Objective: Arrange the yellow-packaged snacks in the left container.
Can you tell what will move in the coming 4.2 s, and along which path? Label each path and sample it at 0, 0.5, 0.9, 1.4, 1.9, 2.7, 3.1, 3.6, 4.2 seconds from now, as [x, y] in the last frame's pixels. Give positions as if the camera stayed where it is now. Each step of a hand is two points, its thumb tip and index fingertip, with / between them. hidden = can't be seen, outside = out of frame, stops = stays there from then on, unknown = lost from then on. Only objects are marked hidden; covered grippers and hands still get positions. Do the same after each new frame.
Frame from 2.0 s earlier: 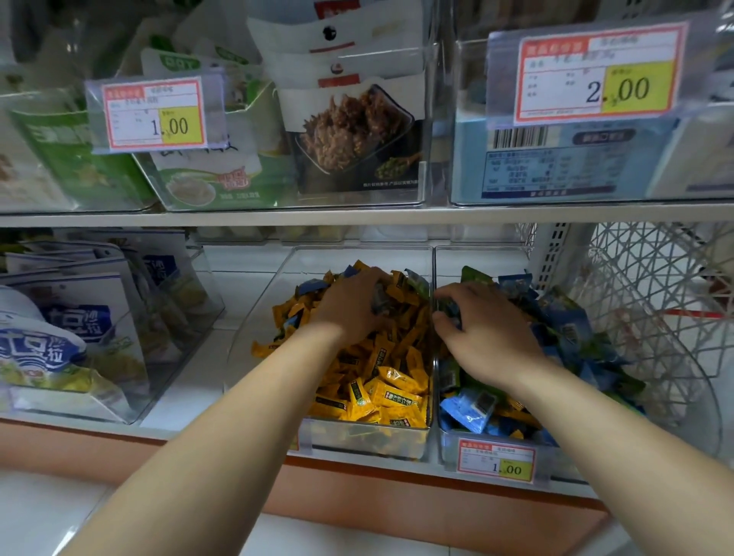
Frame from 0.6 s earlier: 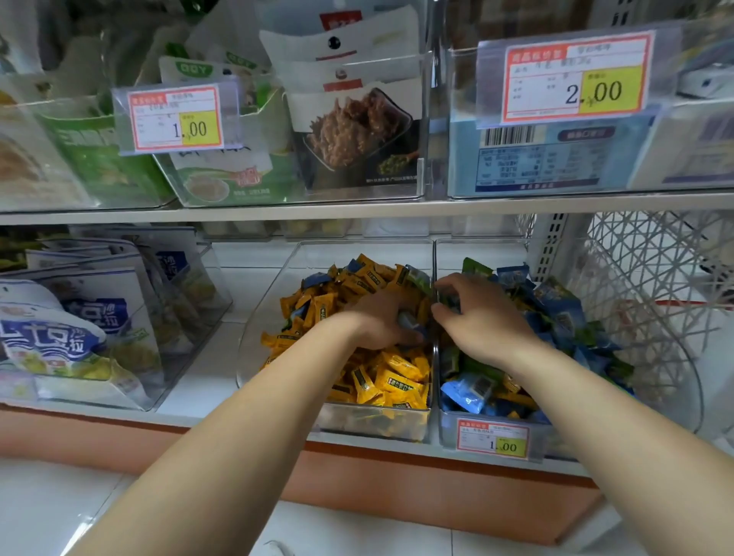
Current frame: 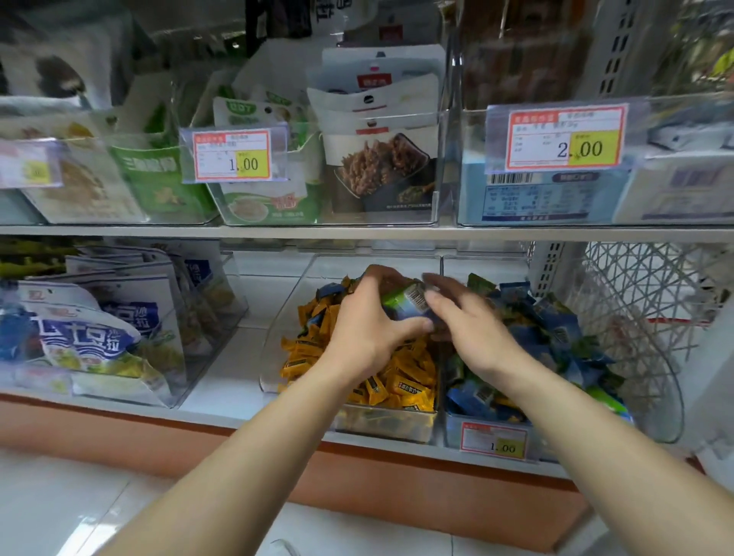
small bunch of blue-green snack packets: [407, 302] [477, 299] hidden hidden hidden hidden hidden hidden hidden
blue-green snack packet: hidden hidden hidden [334, 314] [351, 326] [317, 316] [260, 308] [247, 317] [252, 319]
blue-green snack packet: hidden hidden hidden [413, 286] [398, 305] [339, 340] [282, 327] [271, 336] [272, 340]
left hand: [433, 325]/[402, 281] [403, 319]/[390, 290] [346, 334]/[338, 303] [352, 336]/[358, 327] [362, 334]/[358, 315] [344, 323]/[328, 307] [280, 313]/[259, 283] [266, 323]/[251, 296] [267, 324]/[253, 299]
right hand: [426, 290]/[416, 279] [459, 296]/[453, 278] [435, 291]/[436, 270] [416, 293]/[404, 281] [412, 310]/[401, 287] [340, 326]/[339, 312] [359, 282]/[349, 266] [360, 264]/[357, 263] [325, 301]/[322, 273]

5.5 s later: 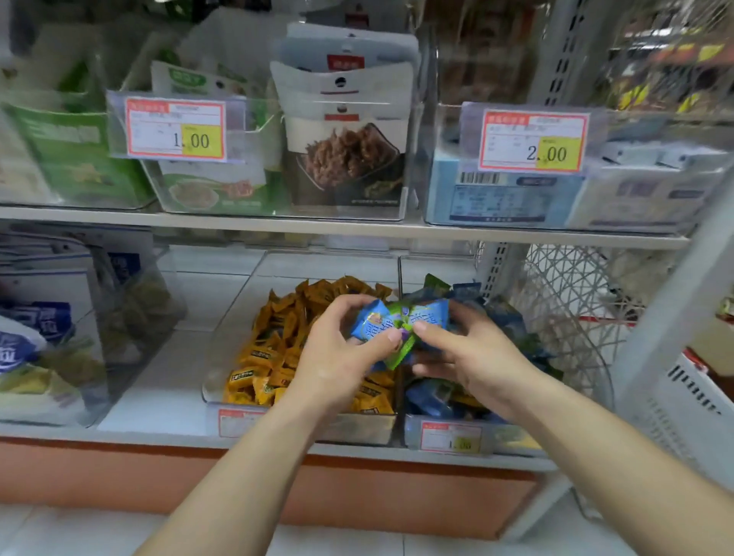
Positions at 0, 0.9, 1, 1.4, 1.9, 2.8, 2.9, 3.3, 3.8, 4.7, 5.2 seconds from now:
blue-green snack packet: hidden hidden hidden hidden hidden [310, 319] [328, 331] [425, 314] hidden hidden hidden
left hand: [399, 334]/[380, 302] [385, 324]/[371, 299] [346, 334]/[328, 311] [292, 378]/[289, 365] [286, 384]/[284, 365] [306, 313]/[300, 292] [330, 320]/[328, 308] [340, 324]/[333, 300] [243, 369]/[220, 333] [262, 367]/[227, 342] [261, 370]/[223, 323]
right hand: [413, 324]/[414, 312] [462, 317]/[464, 294] [417, 326]/[416, 304] [288, 322]/[266, 313] [269, 334]/[277, 335] [313, 312]/[319, 312] [330, 325]/[330, 324] [430, 317]/[427, 300] [365, 318]/[364, 306] [268, 338]/[269, 344] [268, 326]/[266, 318]

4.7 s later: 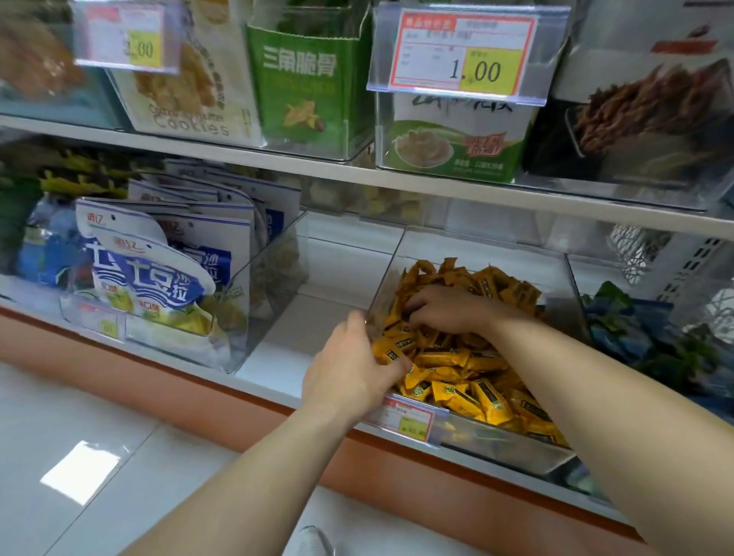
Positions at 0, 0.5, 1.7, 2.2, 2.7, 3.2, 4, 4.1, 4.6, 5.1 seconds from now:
blue-green snack packet: hidden hidden hidden hidden hidden [508, 287] [532, 271] [561, 286] outside hidden
left hand: [413, 355]/[373, 320] [412, 359]/[371, 298] [568, 382]/[545, 345] [468, 331]/[459, 307] [510, 287]/[491, 288] [527, 301]/[513, 271] [526, 258]/[524, 256] [547, 271]/[545, 270] [536, 336]/[517, 313] [559, 393]/[553, 357]
right hand: [404, 321]/[401, 327] [413, 310]/[410, 300] [648, 339]/[639, 308] [576, 344]/[568, 291] [566, 354]/[570, 289] [575, 354]/[570, 289] [565, 336]/[581, 274] [582, 314]/[572, 280] [731, 327]/[721, 312] [603, 341]/[595, 294]

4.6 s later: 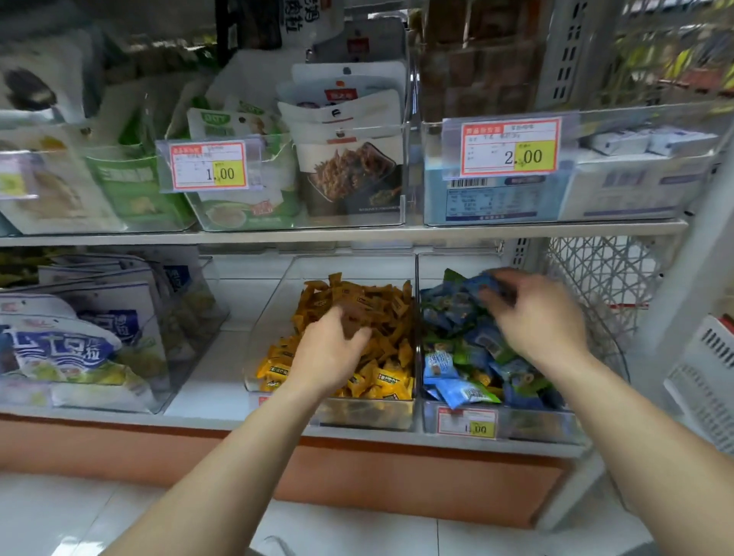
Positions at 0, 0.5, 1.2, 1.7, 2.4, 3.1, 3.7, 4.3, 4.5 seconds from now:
blue-green snack packet: hidden hidden hidden [403, 381] [393, 357] [381, 331] [470, 301] hidden hidden
left hand: [369, 324]/[360, 310] [408, 363]/[408, 337] [395, 348]/[400, 339] [387, 373]/[373, 366] [404, 367]/[410, 345] [371, 308]/[374, 307] [380, 370]/[392, 368] [336, 328]/[331, 331] [325, 326]/[316, 327]
right hand: [481, 289]/[482, 280] [408, 318]/[414, 284] [404, 340]/[404, 295] [404, 341]/[404, 296] [404, 342]/[403, 297] [385, 334]/[390, 297] [466, 311]/[458, 300] [365, 367]/[358, 356] [345, 382]/[340, 368]

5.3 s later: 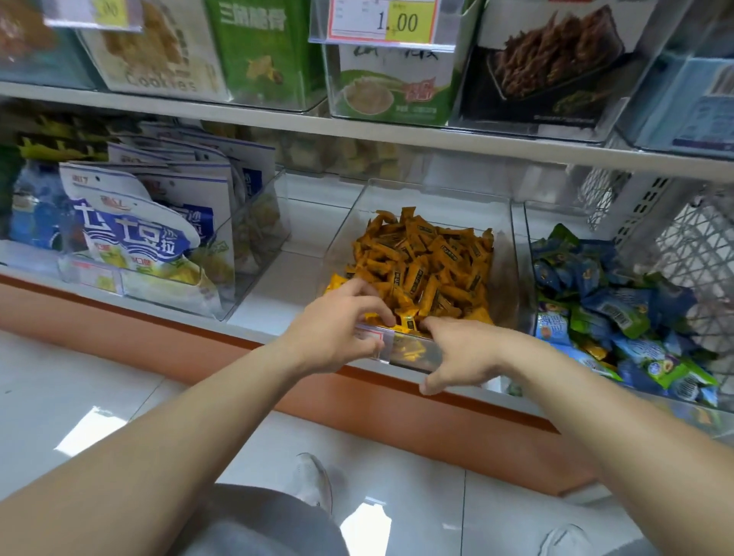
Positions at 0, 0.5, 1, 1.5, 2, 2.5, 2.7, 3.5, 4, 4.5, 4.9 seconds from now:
clear bin of yellow snacks: [413, 284] [413, 284] [429, 282] stops
blue-green snack packet: hidden [432, 333] [459, 305] [616, 248] hidden hidden hidden hidden hidden hidden hidden
left hand: [382, 338]/[396, 323] [384, 343]/[394, 326] [422, 325]/[423, 304] [460, 327]/[447, 292] [436, 270]/[439, 256] [332, 270]/[332, 255] [333, 271]/[334, 256] [348, 278]/[350, 258] stops
right hand: [416, 386]/[418, 323] [420, 360]/[414, 324] [447, 309]/[446, 291] [602, 249]/[597, 233] [531, 267]/[534, 234] [344, 307]/[344, 278] [380, 312]/[378, 281] [348, 325]/[343, 311] [370, 340]/[358, 300] [394, 268]/[399, 256] [407, 265]/[411, 247]

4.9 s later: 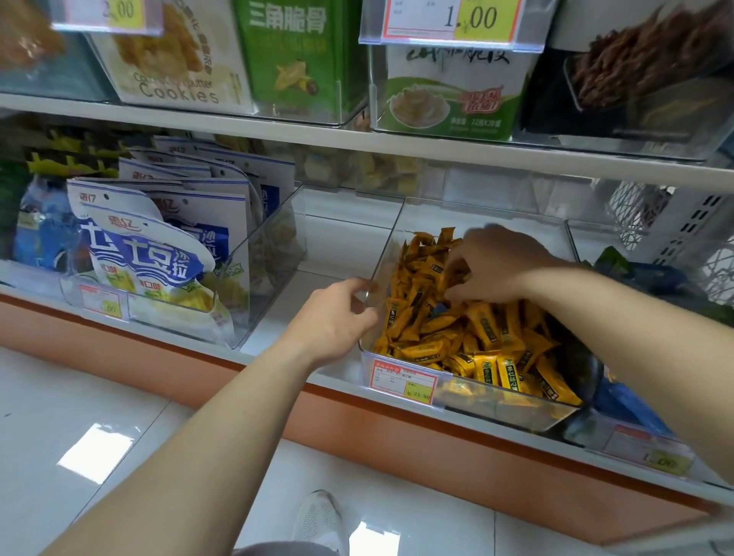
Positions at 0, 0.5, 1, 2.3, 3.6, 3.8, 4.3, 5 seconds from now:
left hand: [376, 307]/[378, 283] [377, 307]/[380, 282] [381, 310]/[377, 287] [566, 268]/[560, 250] [526, 286]/[523, 278] [529, 263]/[529, 262] [589, 255]/[591, 259] [477, 248]/[429, 228]
right hand: [440, 291]/[443, 270] [445, 325]/[423, 310] [425, 315]/[424, 319] [574, 304]/[578, 262] [584, 310]/[578, 255] [576, 310]/[574, 256] [618, 277]/[626, 277] [581, 291]/[591, 251]

